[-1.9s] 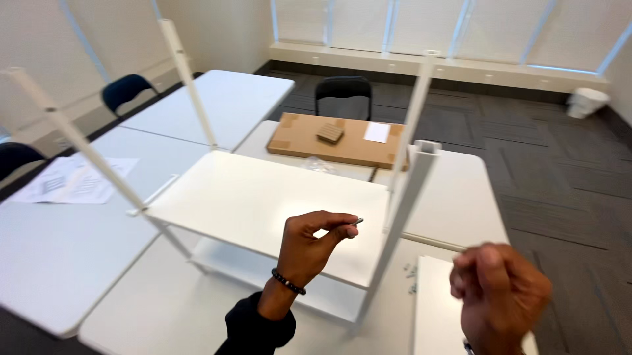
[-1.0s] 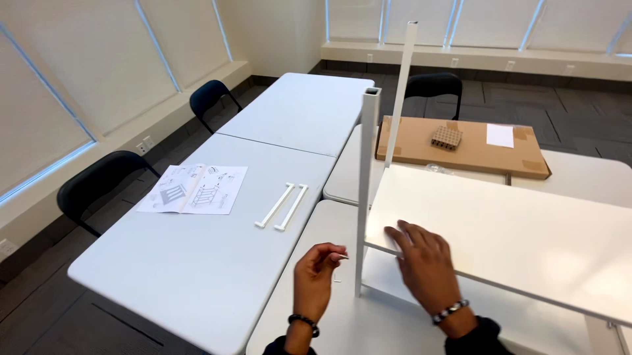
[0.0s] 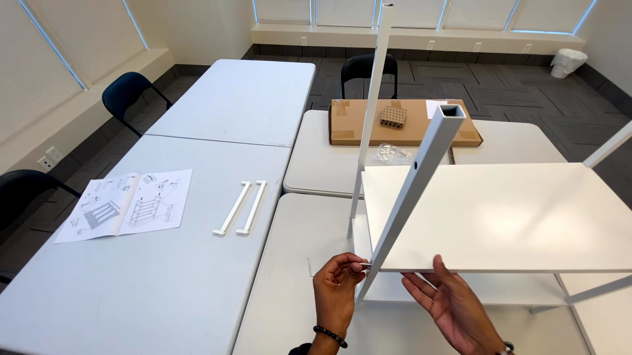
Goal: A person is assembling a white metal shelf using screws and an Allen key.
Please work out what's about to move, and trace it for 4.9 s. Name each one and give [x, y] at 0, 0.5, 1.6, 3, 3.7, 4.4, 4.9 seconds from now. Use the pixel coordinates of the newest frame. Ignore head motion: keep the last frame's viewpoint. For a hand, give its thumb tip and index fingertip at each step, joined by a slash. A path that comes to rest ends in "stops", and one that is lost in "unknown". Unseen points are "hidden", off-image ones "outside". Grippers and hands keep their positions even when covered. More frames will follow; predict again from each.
small silver screw: [364, 264] [368, 264] [360, 247] stops
left hand: [361, 258]/[364, 260] [369, 263]/[368, 257] [362, 243]/[363, 243] [360, 252]/[361, 237] [359, 249]/[359, 238] [359, 243]/[359, 240] [350, 241]/[350, 238]
right hand: [439, 256]/[432, 274] [418, 257]/[413, 264] [404, 248]/[399, 255] stops

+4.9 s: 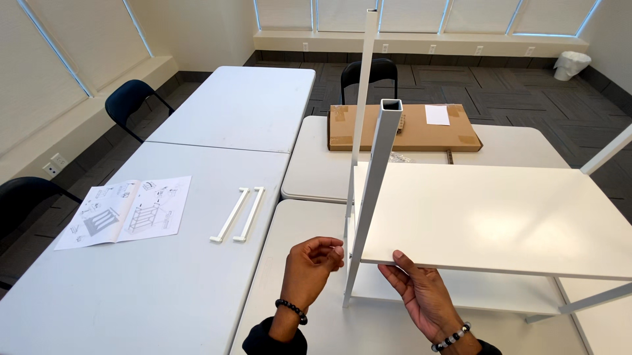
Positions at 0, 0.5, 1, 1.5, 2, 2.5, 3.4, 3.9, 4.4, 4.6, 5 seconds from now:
left hand: [342, 248]/[343, 245] [353, 258]/[352, 254] [354, 253]/[352, 260] [353, 252]/[352, 249] [357, 260]/[356, 240] [353, 255]/[352, 248] [351, 254]/[358, 239] [347, 253]/[358, 243] [366, 199]/[366, 197] [353, 174]/[347, 159] [361, 166]/[365, 149]
right hand: [397, 255]/[394, 262] [397, 253]/[393, 262] [398, 254]/[393, 262] [397, 254]/[393, 262] [404, 254]/[397, 265] [406, 256]/[399, 262] [407, 256]/[402, 264] [408, 258]/[404, 267] [411, 241]/[405, 235] [405, 243]/[404, 239] [402, 243]/[399, 236]

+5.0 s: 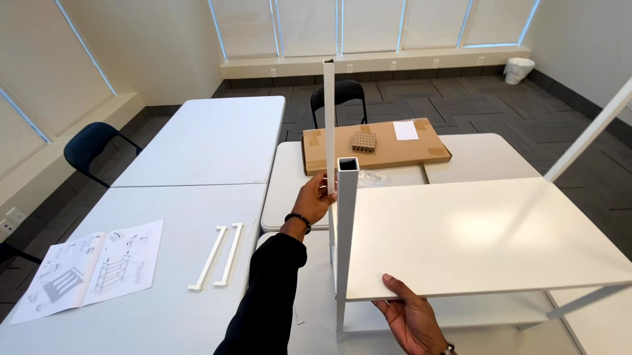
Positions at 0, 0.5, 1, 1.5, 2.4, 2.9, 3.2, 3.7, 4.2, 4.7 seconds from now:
left hand: [336, 197]/[338, 179] [326, 199]/[332, 189] [331, 194]/[331, 202] [337, 232]/[336, 234] [339, 298]/[340, 297] outside [619, 338]/[623, 330] outside outside outside
right hand: [386, 278]/[382, 270] [385, 279]/[383, 270] [383, 283]/[381, 286] [381, 283]/[378, 284] [387, 282]/[381, 285] [412, 289]/[426, 316] [539, 315]/[520, 301] outside [594, 287]/[576, 285] [524, 282]/[515, 275]

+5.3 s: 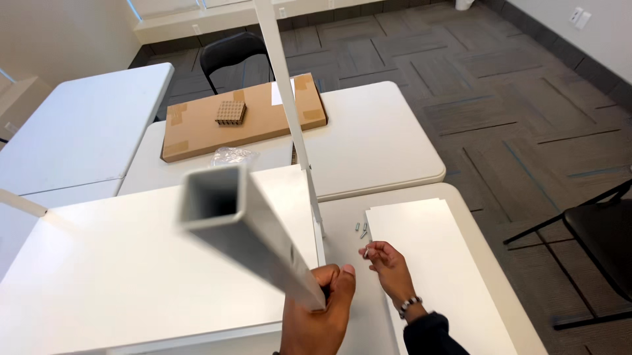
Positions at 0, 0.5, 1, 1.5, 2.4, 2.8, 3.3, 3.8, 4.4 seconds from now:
small silver screw: [366, 252] [415, 312] outside outside outside outside [21, 245] [32, 240] [44, 237]
left hand: [348, 269]/[318, 305] [375, 322]/[316, 290] outside outside outside outside [18, 250]/[22, 243] [33, 244]/[32, 240] [41, 237]/[45, 234]
right hand: [368, 252]/[365, 253] [417, 319]/[422, 299] outside outside [19, 301]/[8, 293] [67, 228]/[78, 213] [58, 234]/[64, 230] [69, 231]/[77, 225] [30, 234]/[45, 235]

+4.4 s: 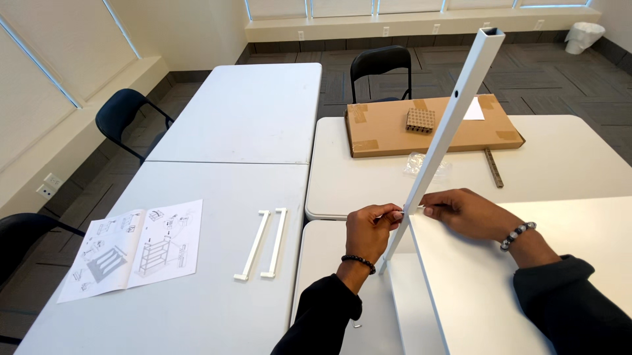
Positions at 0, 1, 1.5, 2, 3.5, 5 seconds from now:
right hand: [423, 209]/[413, 211] [424, 199]/[411, 199] [425, 198]/[413, 201] [424, 200]/[412, 201] [425, 192]/[435, 211] [425, 191]/[436, 214]

